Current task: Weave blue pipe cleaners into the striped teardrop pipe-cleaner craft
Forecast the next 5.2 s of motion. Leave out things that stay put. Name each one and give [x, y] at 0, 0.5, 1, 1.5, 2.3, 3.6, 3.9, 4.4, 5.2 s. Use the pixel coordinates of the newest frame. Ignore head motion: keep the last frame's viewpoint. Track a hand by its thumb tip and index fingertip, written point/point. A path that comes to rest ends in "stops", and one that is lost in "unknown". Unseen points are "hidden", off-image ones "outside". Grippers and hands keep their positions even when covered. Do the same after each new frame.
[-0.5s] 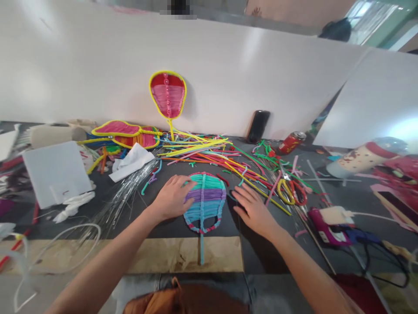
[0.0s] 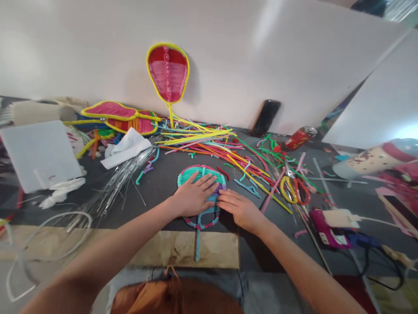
striped teardrop pipe-cleaner craft: [202, 196] [201, 196] [202, 195] [201, 196] [202, 191] [194, 192] [194, 192] [190, 193] [190, 194]
bunch of yellow pipe cleaners: [196, 136] [196, 136] [196, 136] [196, 136] [196, 136] [204, 135] [197, 132] [198, 143] [219, 146]
left hand: [216, 203]/[219, 185] [215, 202]/[220, 185] [215, 203]/[220, 185] [215, 204]/[218, 182] [215, 223]/[210, 219] [178, 143]/[179, 144] [159, 142]/[162, 144] [167, 170]/[170, 167] [186, 191]/[190, 181]
right hand: [230, 205]/[215, 205] [232, 209]/[214, 212] [231, 201]/[216, 195] [228, 190]/[216, 181] [252, 168]/[246, 165] [249, 169]/[243, 166] [233, 177]/[228, 174] [192, 188]/[200, 187] [191, 155]/[186, 154]

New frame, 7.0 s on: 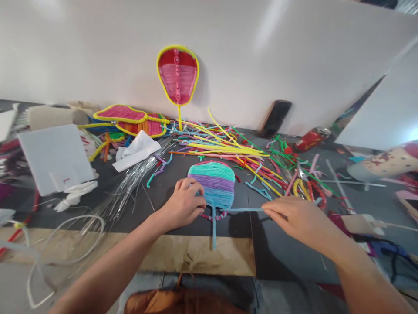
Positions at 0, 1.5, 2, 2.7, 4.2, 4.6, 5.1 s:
light blue pipe cleaner: [251, 210] [227, 207] [228, 208] [220, 205] [222, 205] [226, 207] [226, 207]
left hand: [203, 207]/[203, 209] [196, 193]/[198, 198] [195, 192]/[197, 191] [194, 190]/[198, 188] [207, 210]/[218, 203] stops
right hand: [268, 209]/[263, 214] [233, 208]/[231, 209] [234, 210]/[235, 215] [222, 214]/[217, 206] [230, 205]/[220, 203] [235, 200]/[220, 198] [233, 200]/[221, 198]

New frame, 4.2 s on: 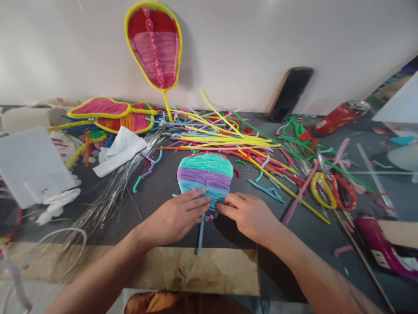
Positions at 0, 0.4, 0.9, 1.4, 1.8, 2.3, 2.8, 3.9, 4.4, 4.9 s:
light blue pipe cleaner: [219, 211] [223, 214] [223, 213] [227, 216] [225, 216] [220, 216] [220, 216] [220, 212] [216, 213] [215, 212]
left hand: [200, 220]/[213, 210] [200, 220]/[213, 209] [200, 220]/[212, 208] [202, 220]/[212, 210] [179, 202]/[182, 197] [187, 204]/[182, 203] [190, 206]/[193, 199] [180, 200]/[183, 201] [190, 209]/[196, 208] [190, 209]/[195, 208]
right hand: [229, 210]/[218, 207] [234, 205]/[217, 202] [233, 203]/[218, 201] [243, 193]/[231, 198] [229, 219]/[230, 208] [203, 224]/[197, 206] [202, 224]/[199, 204] [223, 218]/[225, 209] [218, 219]/[212, 207] [217, 217]/[212, 205]

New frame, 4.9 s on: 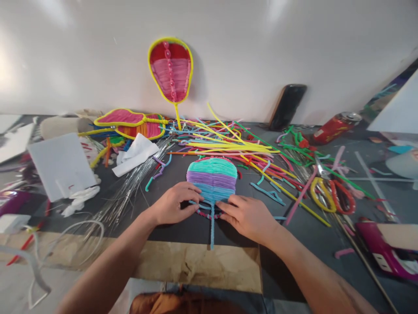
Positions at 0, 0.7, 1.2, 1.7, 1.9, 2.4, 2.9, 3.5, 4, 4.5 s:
light blue pipe cleaner: [220, 210] [218, 206] [210, 206] [213, 206] [215, 206] [233, 208] [231, 213] [219, 205] [218, 203] [214, 200]
left hand: [197, 206]/[202, 205] [196, 184]/[194, 188] [183, 199]/[198, 200] [200, 206]/[202, 204] [205, 205]/[205, 205] [205, 202]/[208, 206] [205, 206]/[211, 208] [207, 205]/[205, 208] [207, 204]/[209, 208] [208, 201]/[210, 203]
right hand: [221, 215]/[217, 204] [230, 210]/[226, 208] [230, 208]/[227, 211] [229, 208]/[226, 207] [228, 208]/[227, 207] [251, 206]/[248, 204] [226, 213]/[222, 213] [218, 206]/[219, 210] [219, 204]/[217, 205] [216, 203]/[215, 207]

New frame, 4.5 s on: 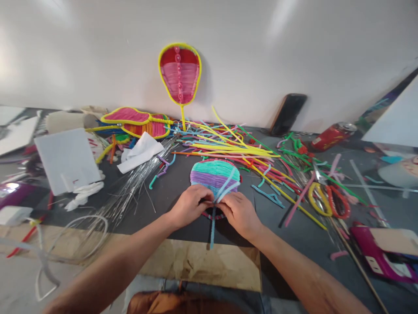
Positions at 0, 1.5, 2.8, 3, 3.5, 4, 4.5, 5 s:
striped teardrop pipe-cleaner craft: [215, 187] [213, 183] [212, 180] [214, 180] [214, 175] [214, 170] [218, 170] [220, 169]
light blue pipe cleaner: [217, 200] [215, 201] [208, 197] [207, 196] [203, 189] [200, 186] [204, 187] [205, 187]
left hand: [211, 201]/[213, 202] [205, 191]/[205, 196] [196, 190]/[196, 189] [197, 187]/[194, 188] [199, 180]/[188, 179] [194, 179]/[185, 178] [196, 179]/[187, 178] [198, 179]/[190, 177]
right hand: [218, 202]/[218, 206] [225, 202]/[223, 205] [228, 205]/[219, 203] [229, 206]/[219, 203] [228, 201]/[223, 202] [228, 203]/[226, 202] [234, 198]/[230, 203] [233, 200]/[229, 201]

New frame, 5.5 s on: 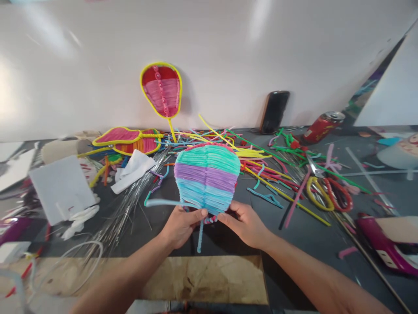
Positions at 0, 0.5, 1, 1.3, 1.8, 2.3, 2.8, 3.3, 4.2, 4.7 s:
light blue pipe cleaner: [189, 206] [182, 202] [186, 202] [182, 199] [184, 201] [186, 202] [186, 201] [186, 201] [185, 195] [190, 198]
left hand: [209, 211]/[209, 202] [204, 206]/[202, 205] [206, 211]/[205, 212] [205, 207]/[205, 201] [208, 208]/[208, 204] [209, 209]/[210, 206] [207, 205]/[210, 199] [209, 210]/[210, 203] [187, 191]/[193, 189] [190, 194]/[190, 191]

